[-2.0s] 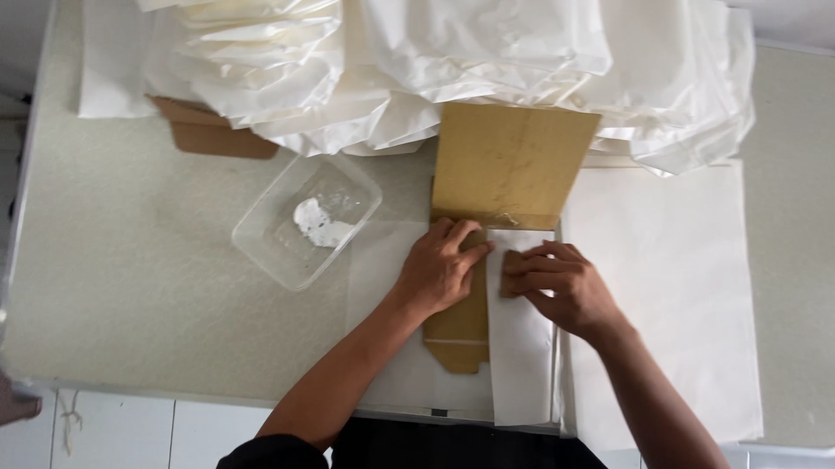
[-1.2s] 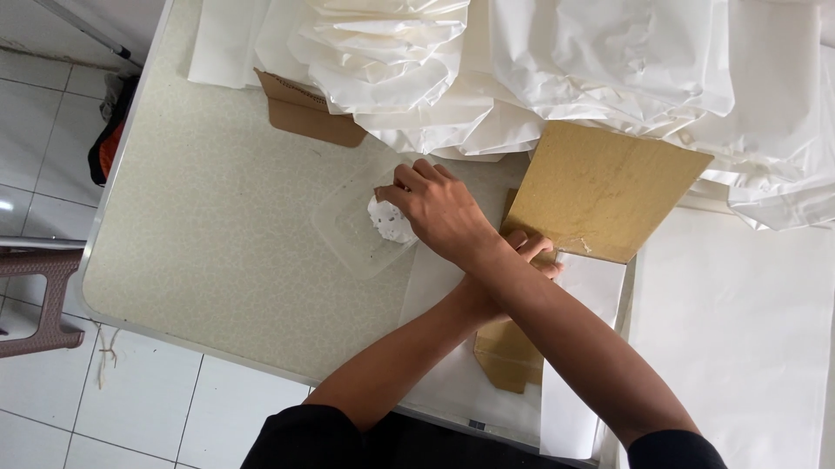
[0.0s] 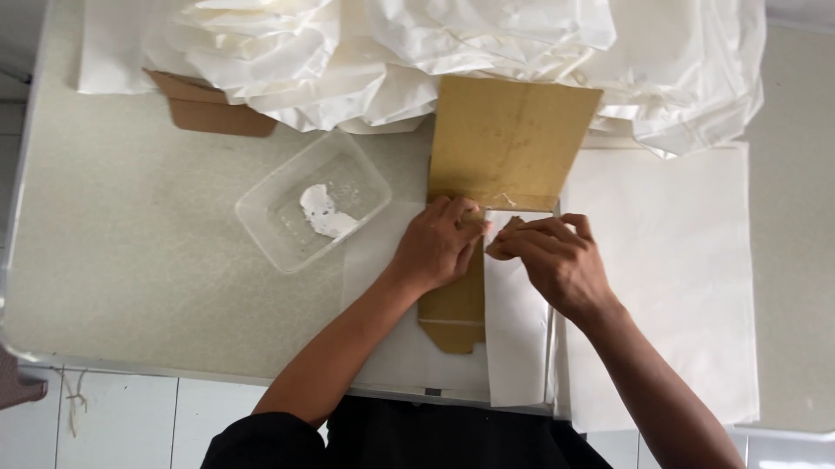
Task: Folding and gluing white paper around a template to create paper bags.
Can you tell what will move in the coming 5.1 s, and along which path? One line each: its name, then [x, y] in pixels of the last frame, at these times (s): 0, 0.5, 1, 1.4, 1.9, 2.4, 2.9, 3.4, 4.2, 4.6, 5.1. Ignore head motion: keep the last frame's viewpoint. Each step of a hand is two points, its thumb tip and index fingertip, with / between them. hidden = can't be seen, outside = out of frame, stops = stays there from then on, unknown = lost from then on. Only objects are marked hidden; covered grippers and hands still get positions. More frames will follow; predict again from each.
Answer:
small brown cardboard glue spreader: [505, 238] [500, 257] [501, 249] [493, 302] [493, 338] [493, 317] [492, 385] [309, 216] [314, 192] [409, 204] [499, 312]
left hand: [471, 238]/[473, 239] [466, 239]/[480, 236] [466, 239]/[479, 237] [465, 238]/[479, 237] [464, 235]/[484, 231] [465, 238]/[478, 240] [467, 238]/[480, 235] [492, 232]/[476, 211] [483, 246]/[486, 230] [468, 238]/[475, 215] [467, 240]/[475, 239]
right hand: [517, 240]/[502, 249] [504, 276]/[489, 279] [512, 267]/[495, 274] [504, 314]/[490, 325] [503, 345]/[492, 359] [496, 332]/[486, 336] [491, 386]/[490, 405] [344, 204]/[325, 199] [333, 180]/[312, 165] [424, 207]/[416, 191] [498, 307]/[488, 311]

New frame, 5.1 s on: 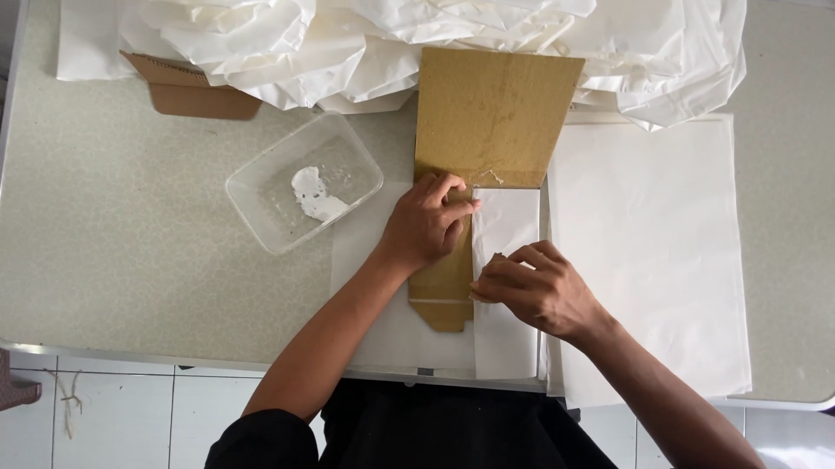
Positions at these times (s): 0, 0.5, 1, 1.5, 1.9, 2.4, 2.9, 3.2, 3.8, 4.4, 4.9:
small brown cardboard glue spreader: [485, 283] [482, 342] [487, 290] [479, 357] [339, 181] [310, 159] stops
left hand: [455, 218]/[463, 217] [456, 215]/[469, 213] [456, 213]/[477, 206] [455, 215]/[476, 205] [446, 218]/[458, 195] [454, 213]/[463, 210] [424, 182]/[416, 199] [399, 210]/[398, 180] [411, 209]/[419, 198] [433, 189]/[440, 176] [454, 188]/[456, 175]
right hand: [487, 282]/[477, 287] [480, 353]/[476, 353] [499, 309]/[476, 310] [493, 353]/[473, 364] [391, 194]/[362, 183] [509, 209]/[498, 201] [501, 224]/[494, 208] [500, 224]/[494, 208] [492, 223]/[485, 204] [497, 225]/[489, 196] [488, 228]/[485, 194]

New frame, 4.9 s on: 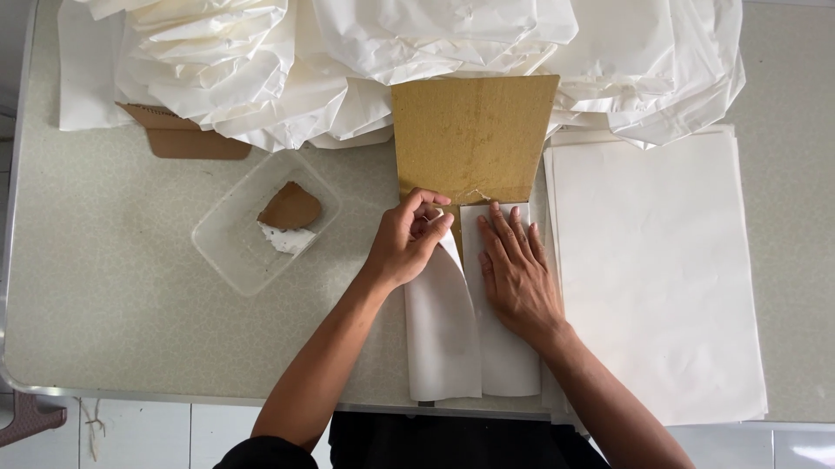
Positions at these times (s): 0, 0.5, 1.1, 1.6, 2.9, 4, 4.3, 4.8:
small brown cardboard glue spreader: [291, 207] [291, 207] [291, 207] [291, 207] [265, 213] [284, 199] [468, 181] [481, 255]
white paper sheet folded into a bag: [472, 302] [472, 303] [472, 302] [470, 298] [466, 313] [466, 311] [456, 311] [459, 308]
left hand: [445, 218]/[447, 204] [459, 250]/[464, 237] [480, 287]/[470, 239] [515, 356]/[487, 279] [480, 232]/[482, 234] [459, 237]/[448, 248] [461, 228]/[466, 231] [436, 234]/[434, 201]
right hand: [483, 255]/[479, 220] [484, 254]/[487, 215] [484, 251]/[492, 211] [490, 253]/[494, 210] [285, 196]/[289, 199] [318, 189]/[306, 162] [455, 203]/[464, 176] [479, 259]/[470, 248]

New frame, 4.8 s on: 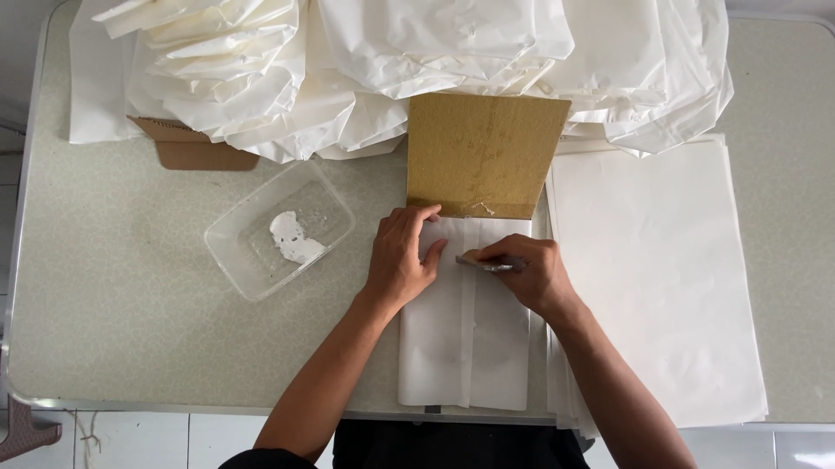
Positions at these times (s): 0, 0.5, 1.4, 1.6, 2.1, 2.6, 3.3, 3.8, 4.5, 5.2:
small brown cardboard glue spreader: [487, 261] [481, 234] [484, 286] [481, 320] [475, 330] [482, 360] [434, 223] [291, 250] stops
yellow-brown cardboard template: [471, 211] [471, 211] [471, 211] [471, 211] [467, 210] [466, 209] [470, 192] [469, 209] stops
left hand: [441, 242]/[440, 210] [444, 242]/[436, 209] [446, 243]/[436, 210] [446, 243]/[436, 210] [445, 241]/[435, 210] [449, 231]/[434, 213] [439, 234]/[432, 224] [447, 218]/[437, 219] [434, 218]/[441, 250] [432, 204]/[401, 202]
right hand: [484, 265]/[475, 255] [490, 245]/[472, 218] [496, 296]/[478, 260] [497, 328]/[475, 292] [491, 342]/[475, 318] [492, 361]/[474, 339] [439, 232]/[432, 222] [323, 272]/[323, 257] [458, 233]/[454, 271] [520, 199]/[523, 215]

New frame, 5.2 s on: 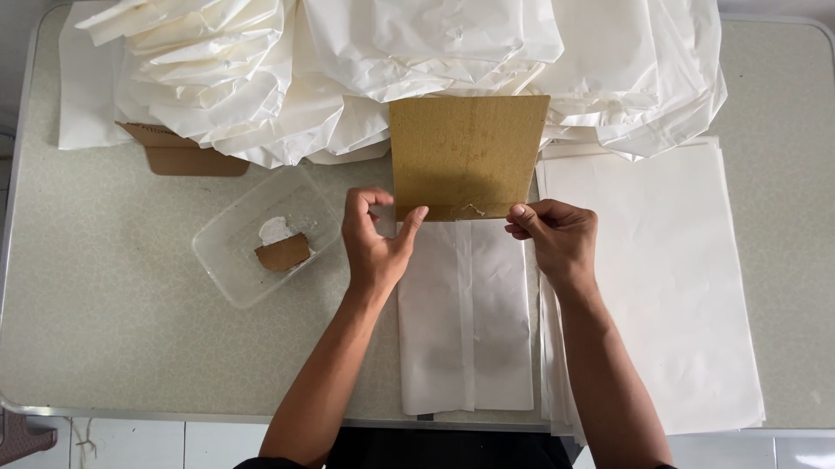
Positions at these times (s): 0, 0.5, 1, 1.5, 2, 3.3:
yellow-brown cardboard template: [461, 214] [460, 216] [457, 228] [445, 246] [453, 281] [475, 327]
white paper sheet folded into a bag: [465, 317] [468, 318] [469, 330] [491, 326] [554, 316] [484, 226]
left hand: [421, 207]/[389, 205] [404, 207]/[392, 191] [383, 225]/[365, 207] [322, 253]/[314, 218] [327, 258]/[359, 232] [433, 364]/[443, 312]
right hand: [510, 202]/[513, 218] [555, 197]/[555, 237] [529, 238]/[518, 230] [526, 217]/[525, 226] [480, 197]/[501, 225] [544, 190]/[599, 157]

